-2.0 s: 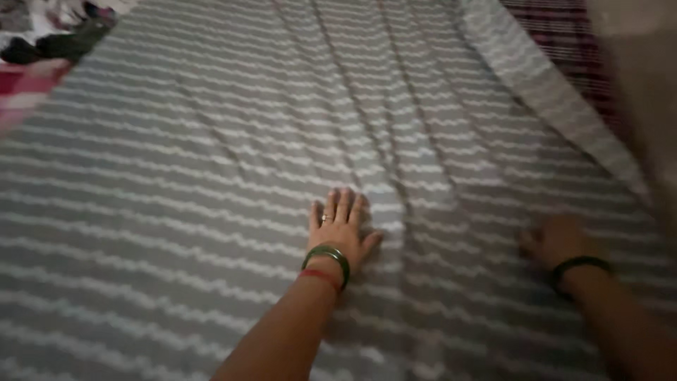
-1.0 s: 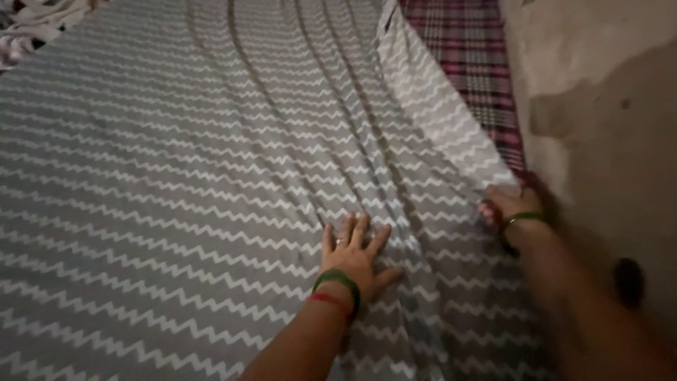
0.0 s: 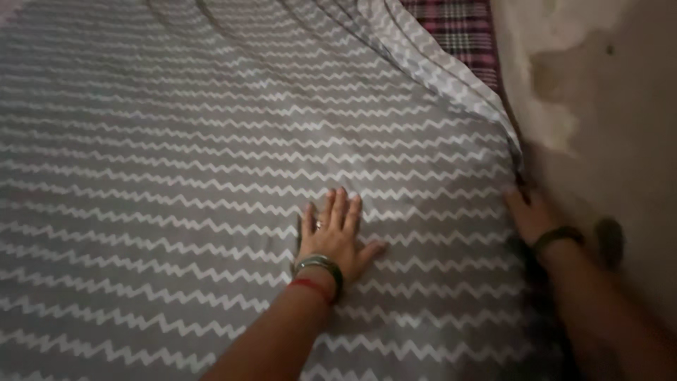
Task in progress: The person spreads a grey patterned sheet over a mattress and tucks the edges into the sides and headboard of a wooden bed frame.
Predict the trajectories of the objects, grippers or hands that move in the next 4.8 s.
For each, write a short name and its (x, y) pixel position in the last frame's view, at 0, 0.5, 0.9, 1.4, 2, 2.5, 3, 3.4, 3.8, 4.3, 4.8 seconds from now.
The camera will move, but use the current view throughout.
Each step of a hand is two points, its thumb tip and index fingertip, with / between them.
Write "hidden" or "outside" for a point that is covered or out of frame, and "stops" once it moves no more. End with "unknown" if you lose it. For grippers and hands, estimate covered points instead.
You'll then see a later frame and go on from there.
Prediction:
grey zigzag-patterned bed sheet: (254, 164) (241, 150) (221, 154) (228, 159) (232, 164) (257, 169) (227, 140) (229, 169) (217, 189) (207, 192) (191, 212)
left hand: (384, 243)/(354, 196) (399, 250)/(374, 201) (405, 261)/(384, 215) (404, 260)/(385, 215) (406, 269)/(392, 222) (478, 380)/(470, 304) outside/(492, 357) outside/(509, 373) outside outside outside/(518, 371)
right hand: (504, 190)/(514, 192) (519, 238)/(507, 249) (501, 218)/(499, 221) (502, 224)/(500, 227) (513, 273)/(498, 283) (544, 352)/(542, 358) (536, 358)/(528, 361) (516, 368)/(511, 368) (524, 367)/(504, 361) (532, 370)/(501, 366) (532, 332)/(493, 327)

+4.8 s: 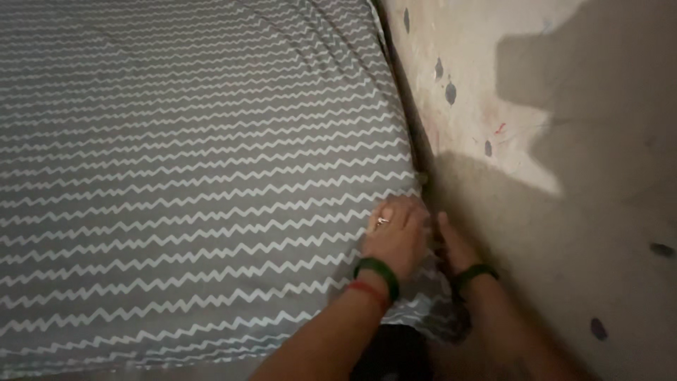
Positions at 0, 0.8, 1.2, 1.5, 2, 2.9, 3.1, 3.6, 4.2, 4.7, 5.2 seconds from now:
grey zigzag-patterned bed sheet: (201, 138) (149, 124) (190, 123) (190, 123) (190, 123) (204, 139) (205, 140) (201, 140) (214, 118) (223, 118) (222, 119)
left hand: (428, 239)/(425, 221) (393, 251)/(398, 210) (349, 235)/(351, 192) (301, 182)/(297, 156) (301, 142)/(293, 122) (298, 115)/(287, 99) (299, 115)/(287, 99) (301, 115)/(288, 104) (302, 112)/(283, 93) stops
right hand: (439, 216)/(418, 226) (408, 214)/(398, 209) (365, 197)/(360, 201) (351, 153)/(350, 159) (346, 133)/(348, 134) (357, 75)/(360, 80) (358, 78)/(361, 82) (370, 90)/(369, 93) (379, 92)/(401, 80) (404, 125)/(409, 122) (393, 123)/(397, 125)

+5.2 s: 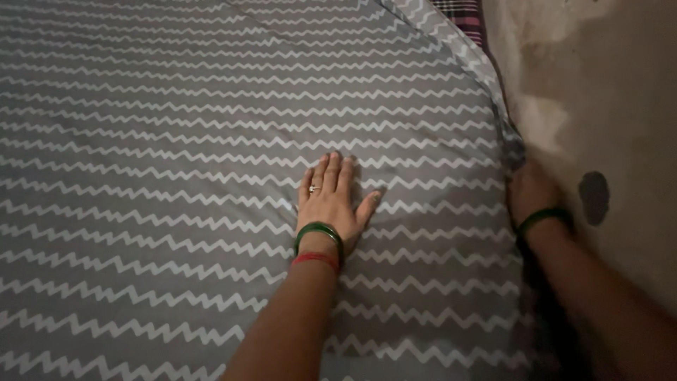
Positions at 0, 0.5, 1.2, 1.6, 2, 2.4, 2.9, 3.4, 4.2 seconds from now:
grey zigzag-patterned bed sheet: (249, 169) (141, 200) stops
left hand: (377, 191)/(346, 154) (377, 193)/(352, 158) (384, 228)/(353, 179) (370, 266)/(351, 218) (351, 266)/(344, 214) outside/(238, 351) outside outside outside
right hand: (508, 175)/(512, 174) (458, 185)/(485, 153) (420, 245)/(443, 209) (393, 232)/(412, 198) (376, 223)/(392, 173) outside/(237, 331) outside outside outside

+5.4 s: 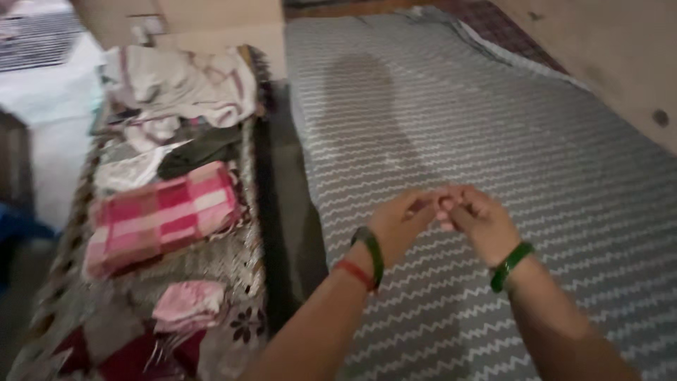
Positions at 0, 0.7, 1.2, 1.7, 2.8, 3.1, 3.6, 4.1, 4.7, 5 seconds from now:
grey zigzag-patterned bed sheet: (481, 169) (481, 169) (481, 169) (481, 169) (481, 169) (481, 169) (481, 169) (501, 95) (503, 93) (509, 93)
left hand: (431, 210)/(437, 201) (532, 192)/(534, 191) (535, 164)/(539, 164) (483, 125)/(488, 129) (464, 128)/(478, 117) (467, 122)/(481, 115) (435, 83)/(442, 75) (446, 69)/(446, 71) (460, 68)/(463, 65) (460, 67)/(461, 72)
right hand: (446, 203)/(435, 196) (546, 190)/(538, 185) (550, 160)/(542, 157) (499, 130)/(495, 129) (469, 131)/(492, 131) (476, 128)/(497, 128) (482, 138)/(491, 133) (489, 134)/(492, 134) (503, 128)/(510, 127) (523, 136)/(524, 139)

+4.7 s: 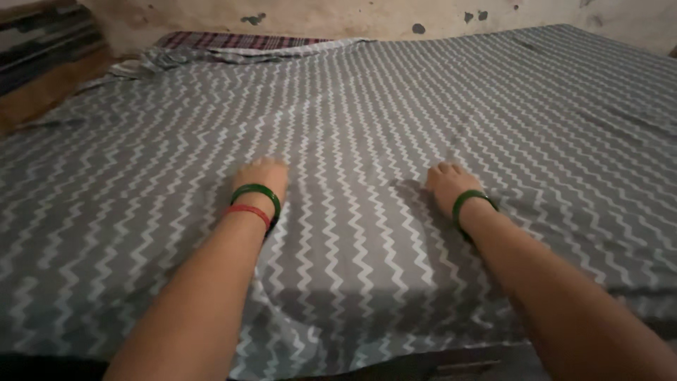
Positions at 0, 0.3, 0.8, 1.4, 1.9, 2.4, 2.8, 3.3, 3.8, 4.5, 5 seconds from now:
grey zigzag-patterned bed sheet: (354, 153) (354, 148) (360, 139) (368, 133) (366, 141) (366, 141) (366, 141) (366, 141) (437, 121) (438, 133) (385, 133)
left hand: (286, 173)/(281, 166) (279, 172)/(280, 176) (290, 166)/(295, 165) (312, 140)/(311, 133) (315, 189)/(304, 166) (259, 210)/(240, 203) (275, 207)/(262, 196) (443, 182)/(434, 180) (511, 127)/(509, 133) (519, 140)/(517, 138) (517, 193)/(505, 163)
right hand: (442, 182)/(438, 174) (453, 170)/(448, 171) (435, 161)/(438, 161) (448, 150)/(447, 149) (443, 177)/(434, 164) (467, 207)/(460, 192) (490, 206)/(478, 197) (633, 190)/(613, 177) (623, 173)/(607, 155) (632, 158)/(622, 160) (562, 189)/(567, 170)

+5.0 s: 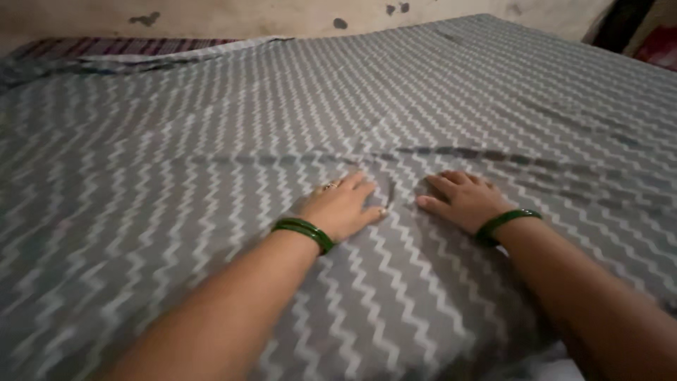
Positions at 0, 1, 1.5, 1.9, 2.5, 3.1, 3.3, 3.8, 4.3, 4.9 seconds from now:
grey zigzag-patterned bed sheet: (312, 143) (312, 143) (143, 226) (86, 245) (78, 241) (64, 249) (36, 257) (95, 217) (67, 228) (67, 218)
left hand: (376, 213)/(369, 183) outside outside outside outside outside outside outside outside outside
right hand: (419, 202)/(430, 181) (138, 335)/(155, 284) (55, 329)/(65, 308) outside/(7, 321) outside outside/(2, 286) (7, 271)/(20, 266) (135, 216)/(139, 196) (139, 166)/(142, 159) (135, 149)/(144, 149)

